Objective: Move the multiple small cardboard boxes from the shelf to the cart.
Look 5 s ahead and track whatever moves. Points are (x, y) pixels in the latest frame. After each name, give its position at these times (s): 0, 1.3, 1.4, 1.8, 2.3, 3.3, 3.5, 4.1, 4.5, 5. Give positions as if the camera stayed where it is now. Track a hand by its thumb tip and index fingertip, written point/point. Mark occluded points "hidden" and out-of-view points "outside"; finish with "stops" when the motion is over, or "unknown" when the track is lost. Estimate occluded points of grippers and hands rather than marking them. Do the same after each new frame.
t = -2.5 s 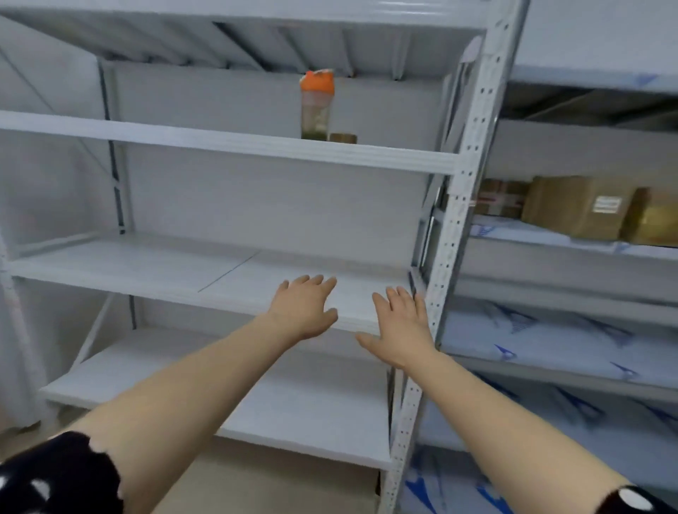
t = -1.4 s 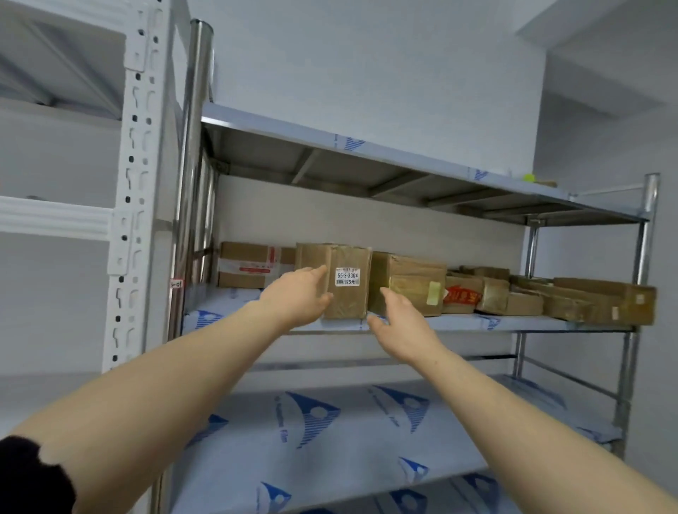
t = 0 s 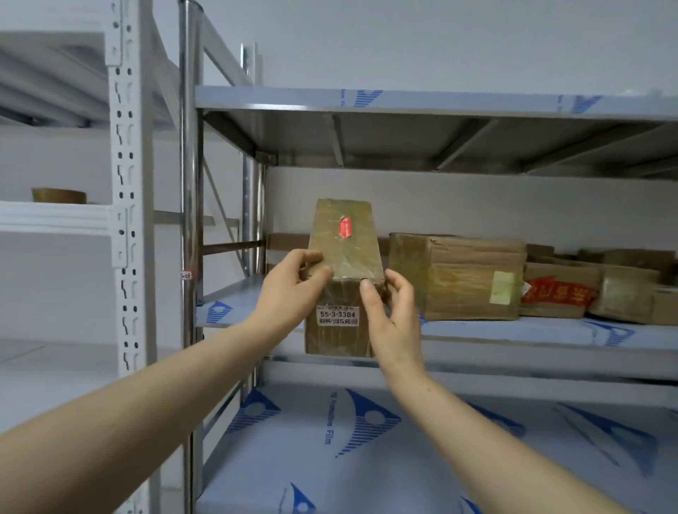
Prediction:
taped cardboard box with white label and red sticker: (343, 276) (271, 291) (274, 296) (251, 350) (15, 506) hidden hidden hidden hidden hidden
left hand: (330, 265)/(324, 252) (262, 319)/(245, 332) (257, 324)/(247, 338) (196, 460)/(190, 377) outside unknown
right hand: (362, 284)/(378, 268) (330, 312)/(350, 300) (324, 317)/(333, 318) (288, 444)/(280, 392) outside unknown

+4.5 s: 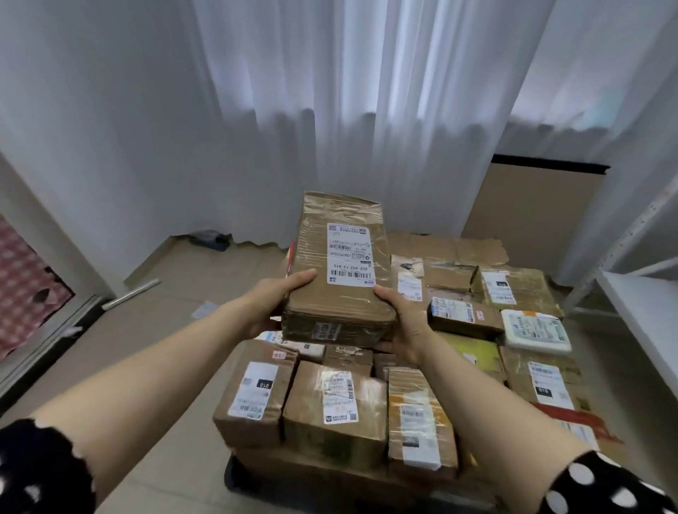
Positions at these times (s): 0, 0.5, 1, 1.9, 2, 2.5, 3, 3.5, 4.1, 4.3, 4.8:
taped cardboard box with white label and red sticker: (339, 269) (284, 246) (264, 220) (270, 180) (283, 175) (350, 185) (384, 214) (377, 229) stops
left hand: (316, 274)/(314, 292) (257, 245)/(260, 263) (244, 214)/(245, 232) (258, 174)/(258, 186) (272, 168)/(272, 180) (336, 178)/(334, 187) (367, 207)/(367, 211) (361, 204)/(361, 210) (364, 213)/(364, 216) stops
right hand: (371, 290)/(362, 303) (303, 267)/(296, 276) (276, 238)/(276, 245) (275, 187)/(279, 200) (288, 182)/(293, 194) (353, 193)/(355, 197) (385, 217)/(389, 221) (387, 234)/(391, 235) (384, 238)/(392, 245) (384, 238)/(393, 246) (387, 231)/(398, 242)

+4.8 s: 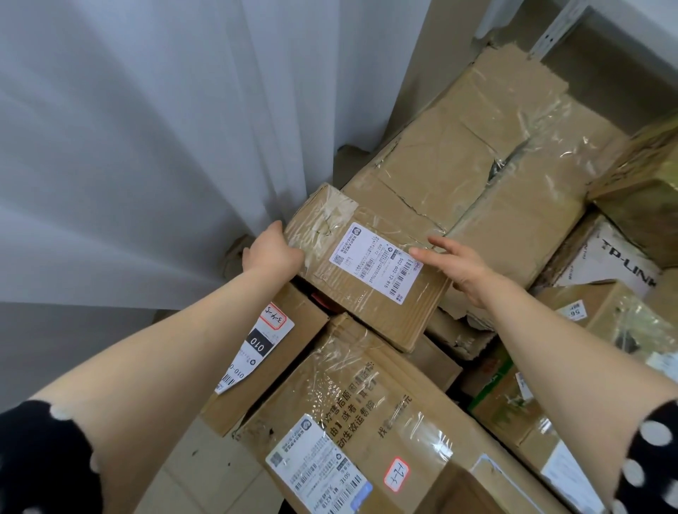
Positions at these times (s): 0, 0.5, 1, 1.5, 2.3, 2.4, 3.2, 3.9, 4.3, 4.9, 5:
taped cardboard box with white label and red sticker: (367, 267) (372, 270) (389, 290) (389, 290) hidden hidden hidden hidden hidden hidden hidden
left hand: (293, 258)/(290, 248) (333, 270)/(325, 230) outside unknown
right hand: (409, 250)/(424, 236) (423, 277)/(458, 235) outside unknown

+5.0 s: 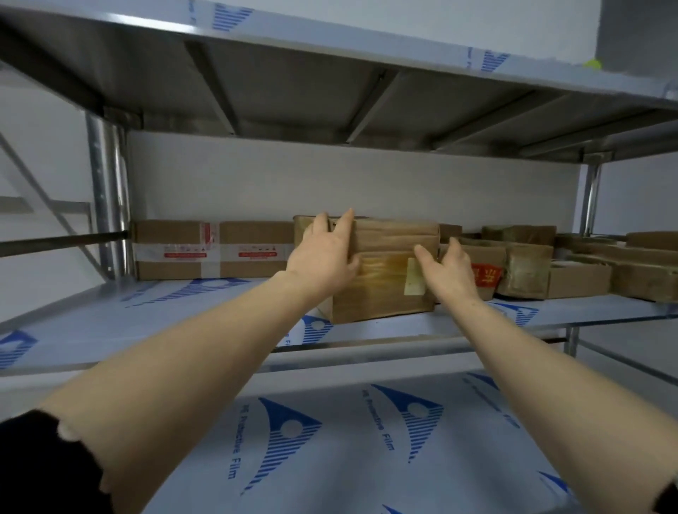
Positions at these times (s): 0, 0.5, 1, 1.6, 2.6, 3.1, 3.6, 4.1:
cardboard box with yellow tape and pale green label: (373, 268) (371, 266) (349, 270) (339, 266) (251, 327) outside hidden hidden
left hand: (359, 250)/(350, 200) (367, 244)/(348, 207) (344, 218)/(314, 215) (322, 218)/(302, 231) (247, 437)/(218, 424) unknown
right hand: (417, 242)/(453, 233) (446, 228)/(467, 230) (424, 221)/(425, 253) (413, 234)/(411, 243) (355, 418)/(352, 375) unknown

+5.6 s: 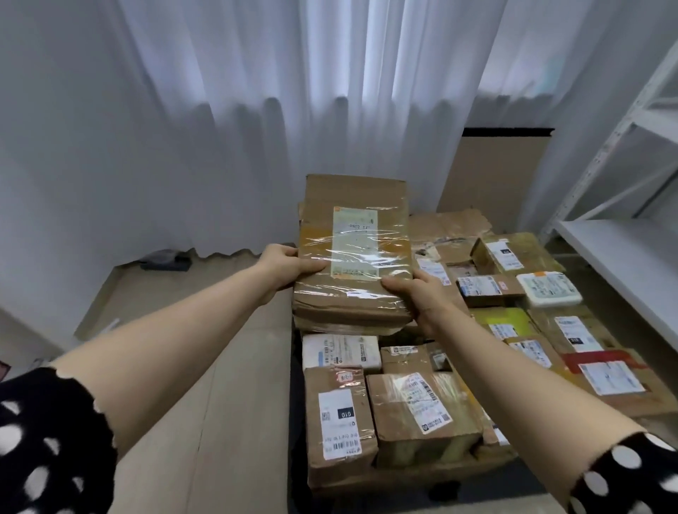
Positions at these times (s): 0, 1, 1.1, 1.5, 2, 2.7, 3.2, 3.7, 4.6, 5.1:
cardboard box with yellow tape and pale green label: (353, 252) (298, 177) (304, 172) (341, 162) (399, 171) (415, 207) (411, 225) (407, 222) (401, 215) (398, 205)
left hand: (330, 263)/(317, 261) (272, 171)/(273, 174) (280, 166)/(280, 168) (320, 158)/(319, 159) (356, 166)/(357, 171) (358, 209)/(378, 205) (354, 216)/(379, 213) (352, 217)/(377, 214) (377, 198)/(377, 199) (373, 193)/(376, 187)
right hand: (380, 284)/(384, 272) (304, 187)/(310, 192) (311, 181)/(316, 186) (348, 168)/(351, 172) (403, 166)/(409, 171) (425, 197)/(432, 198) (423, 217)/(430, 215) (419, 212)/(428, 215) (415, 220)/(421, 235) (407, 218)/(418, 231)

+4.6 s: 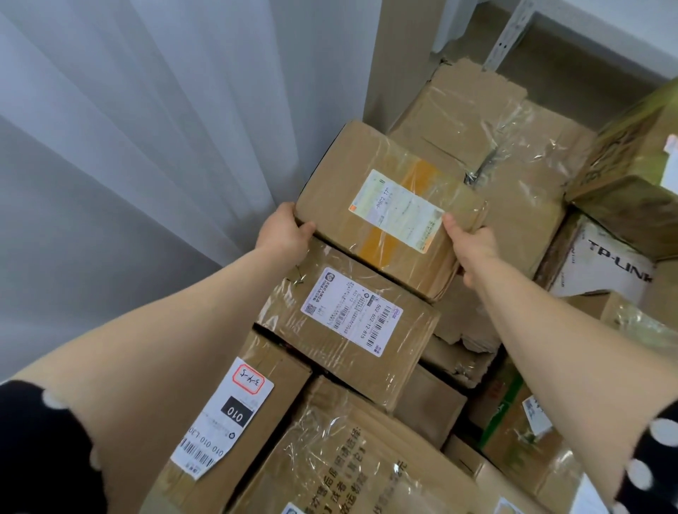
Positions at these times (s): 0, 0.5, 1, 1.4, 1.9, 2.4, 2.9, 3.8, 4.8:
wide cardboard box with printed Chinese text: (358, 458) (358, 458) (358, 458) (358, 458) (358, 458) (358, 458) (344, 493) (349, 485) hidden
left hand: (311, 220)/(300, 211) (320, 243)/(299, 202) (456, 438)/(461, 300) unknown
right hand: (444, 211)/(463, 227) (461, 244)/(491, 248) (610, 442)/(615, 385) unknown

